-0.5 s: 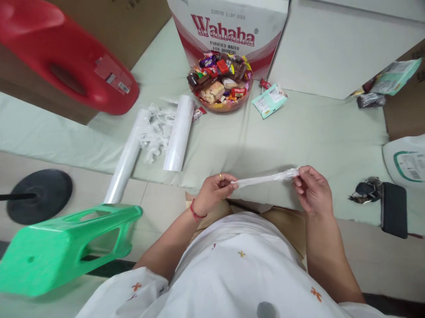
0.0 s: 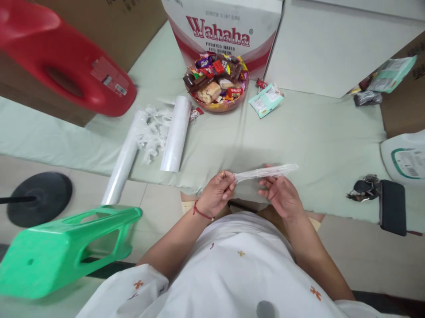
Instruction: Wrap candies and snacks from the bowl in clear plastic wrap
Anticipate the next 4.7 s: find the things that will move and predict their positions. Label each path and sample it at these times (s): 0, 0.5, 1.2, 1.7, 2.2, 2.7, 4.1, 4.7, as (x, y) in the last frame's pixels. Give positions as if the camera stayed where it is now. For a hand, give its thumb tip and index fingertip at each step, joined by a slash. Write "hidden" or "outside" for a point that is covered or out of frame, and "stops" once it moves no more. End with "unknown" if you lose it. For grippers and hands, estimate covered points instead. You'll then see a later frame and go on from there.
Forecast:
clear plastic wrap sheet: (264, 172) (268, 168) (253, 166) (256, 167) (253, 171) (253, 166) (259, 162) (254, 159)
right hand: (278, 175)/(270, 175) (275, 175)/(277, 181) (282, 161)/(267, 166) (279, 163)/(278, 169) (286, 157)/(280, 163) (281, 159)/(281, 170) (246, 148)/(248, 144) (281, 123)/(283, 125)

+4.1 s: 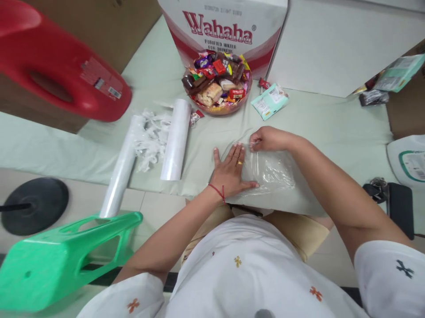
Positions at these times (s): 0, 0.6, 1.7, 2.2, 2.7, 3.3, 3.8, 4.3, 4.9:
brown cocoa snack bar: (198, 86) (198, 86) (198, 86) (198, 86) (198, 86) (194, 88) (195, 60) (270, 162) (258, 167)
left hand: (258, 183)/(245, 149) (258, 182)/(244, 149) (252, 191)/(242, 152) (252, 190)/(242, 152) (252, 189)/(242, 152) (252, 188)/(243, 152) stops
right hand: (249, 153)/(252, 149) (285, 126)/(288, 128) (282, 123)/(279, 125) (235, 90)/(240, 91) (223, 82)/(221, 81) (196, 94)/(191, 82) (197, 61)/(198, 58) (277, 150)/(281, 158) (262, 160)/(264, 168)

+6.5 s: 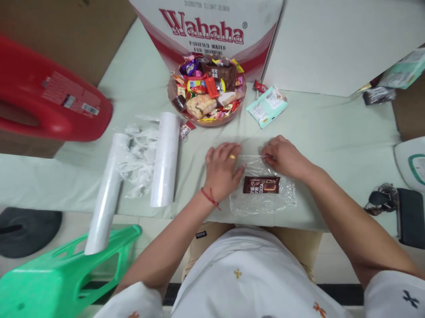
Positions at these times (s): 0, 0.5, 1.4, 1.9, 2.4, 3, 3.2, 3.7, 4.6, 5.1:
clear plastic wrap sheet: (262, 186) (265, 192) (261, 197) (261, 198) (257, 190) (251, 191) (249, 191) (251, 192) (247, 191) (246, 191)
brown cocoa snack bar: (261, 185) (261, 185) (261, 185) (261, 185) (258, 187) (248, 187) stops
left hand: (242, 165)/(241, 152) (235, 176)/(241, 181) (237, 227)/(242, 221) (233, 209)/(235, 211) (225, 185)/(226, 184) (230, 190)/(231, 190) (214, 187)/(216, 187) (229, 188)/(225, 193) (232, 189)/(229, 190) (217, 187)/(216, 187)
right hand: (265, 159)/(262, 159) (287, 172)/(282, 175) (290, 214)/(282, 210) (284, 217)/(279, 203) (285, 182)/(284, 178) (251, 188)/(246, 181) stops

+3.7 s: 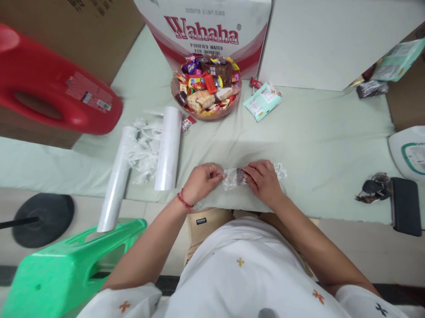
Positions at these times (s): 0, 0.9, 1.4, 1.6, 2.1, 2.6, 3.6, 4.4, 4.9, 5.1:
left hand: (226, 175)/(222, 179) (228, 175)/(226, 177) (214, 173)/(214, 174) (227, 170)/(224, 179) (230, 172)/(219, 178) (220, 174)/(214, 179) (222, 175)/(222, 174) (221, 176)/(220, 167) (225, 173)/(224, 176) (219, 172)/(218, 172)

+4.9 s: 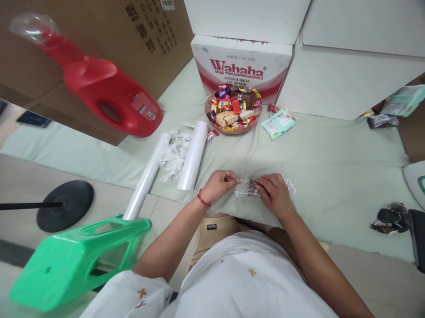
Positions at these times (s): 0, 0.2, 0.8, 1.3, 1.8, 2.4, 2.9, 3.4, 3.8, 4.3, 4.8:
left hand: (241, 181)/(238, 184) (234, 180)/(234, 180) (236, 184)/(236, 187) (232, 186)/(234, 189) (237, 184)/(238, 188) (235, 183)/(236, 187) (245, 185)/(240, 187) (243, 187)/(239, 190) (241, 185)/(231, 187) (238, 187)/(236, 188) (238, 201)/(232, 207)
right hand: (258, 187)/(254, 181) (258, 186)/(254, 181) (258, 186)/(254, 180) (258, 186)/(254, 181) (258, 186)/(253, 181) (259, 186)/(254, 180) (258, 186)/(254, 181) (258, 186)/(254, 181) (258, 187)/(253, 182) (257, 185)/(253, 180) (257, 213)/(256, 203)

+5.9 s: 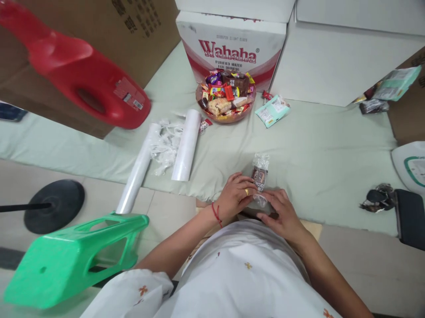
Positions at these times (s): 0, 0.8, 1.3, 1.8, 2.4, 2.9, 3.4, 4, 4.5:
clear plastic wrap sheet: (260, 178) (260, 174) (260, 175) (258, 177) (255, 178) (261, 163) (255, 182) (314, 213) (370, 109)
brown cocoa snack bar: (260, 178) (260, 174) (259, 174) (258, 177) (255, 178) (261, 163) (255, 182) (314, 213) (370, 109)
left hand: (256, 196)/(259, 196) (256, 185)/(264, 183) (256, 183)/(259, 176) (252, 179)/(256, 175) (249, 192)/(260, 182) (261, 168)/(259, 165) (261, 174)/(255, 177) (248, 183)/(243, 184) (239, 189)/(238, 187)
right hand: (259, 211)/(257, 196) (270, 172)/(271, 173) (252, 156)/(256, 157) (260, 184)/(253, 182) (258, 195)/(253, 183) (262, 169)/(263, 172) (262, 187)/(261, 186) (326, 216)/(326, 223) (381, 171)/(370, 173)

